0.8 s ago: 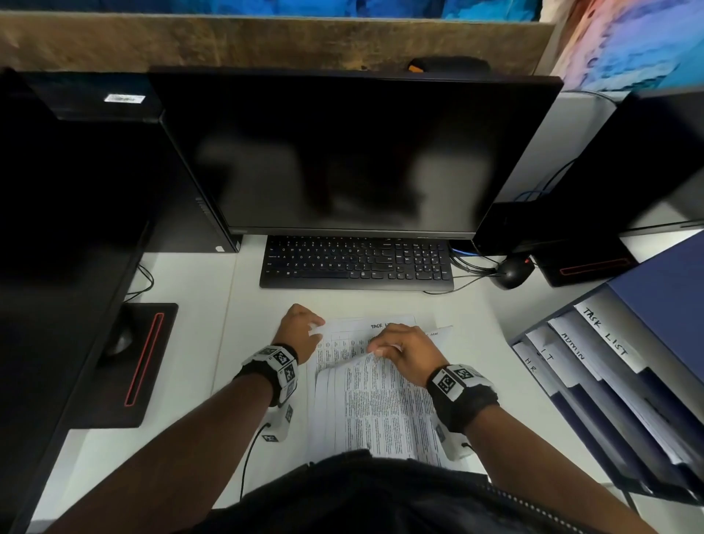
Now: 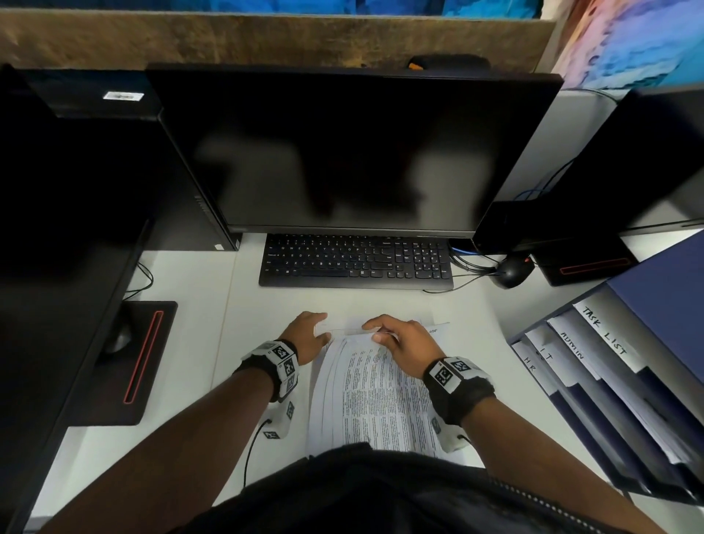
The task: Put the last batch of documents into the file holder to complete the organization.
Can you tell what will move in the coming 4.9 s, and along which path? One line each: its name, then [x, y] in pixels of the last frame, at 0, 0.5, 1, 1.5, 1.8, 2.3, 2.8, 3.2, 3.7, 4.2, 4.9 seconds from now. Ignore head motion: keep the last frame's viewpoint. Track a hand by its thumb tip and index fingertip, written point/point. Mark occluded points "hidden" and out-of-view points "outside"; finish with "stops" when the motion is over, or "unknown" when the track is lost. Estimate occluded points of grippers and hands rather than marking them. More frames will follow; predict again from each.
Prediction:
stack of printed documents: [377, 399] [375, 398] [376, 402] [378, 397] [380, 386] [371, 337] [381, 266] [379, 286] [383, 308] [431, 328] [508, 408]
left hand: [326, 333]/[324, 316] [320, 324]/[325, 324] [323, 347]/[326, 347] [342, 329]/[352, 332] [351, 334]/[352, 320] [332, 293]/[334, 284] [341, 260]/[336, 252] [332, 291]/[334, 286] [333, 309]/[332, 300] [372, 301]/[389, 289] [452, 312]/[460, 306]
right hand: [375, 335]/[364, 332] [369, 353]/[360, 345] [368, 358]/[359, 351] [378, 325]/[373, 327] [389, 308]/[390, 289] [415, 295]/[425, 290] [418, 270]/[431, 255] [420, 295]/[427, 289] [420, 322]/[424, 318] [506, 315]/[494, 294] [623, 401]/[685, 378]

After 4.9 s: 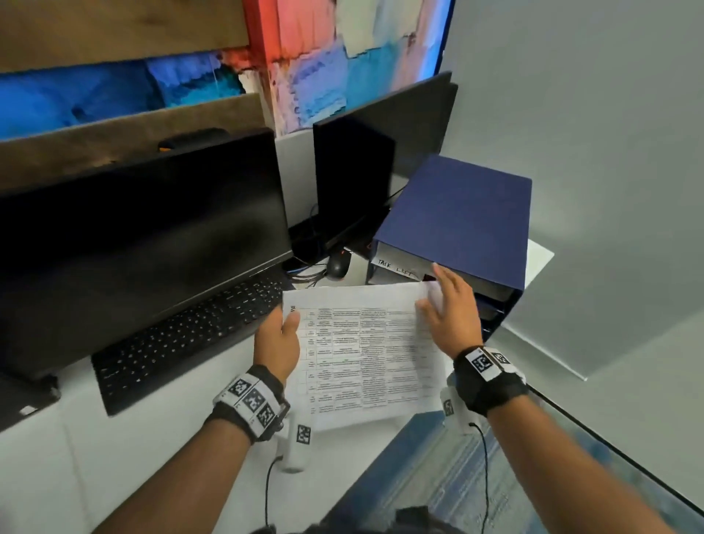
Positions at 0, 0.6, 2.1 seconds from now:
stack of printed documents: [368, 352] [393, 336] [449, 282]
left hand: [294, 313]/[300, 305] [314, 327]/[325, 326] [411, 291]/[410, 295]
right hand: [419, 301]/[434, 268] [472, 307]/[475, 299] [492, 304]/[485, 306]

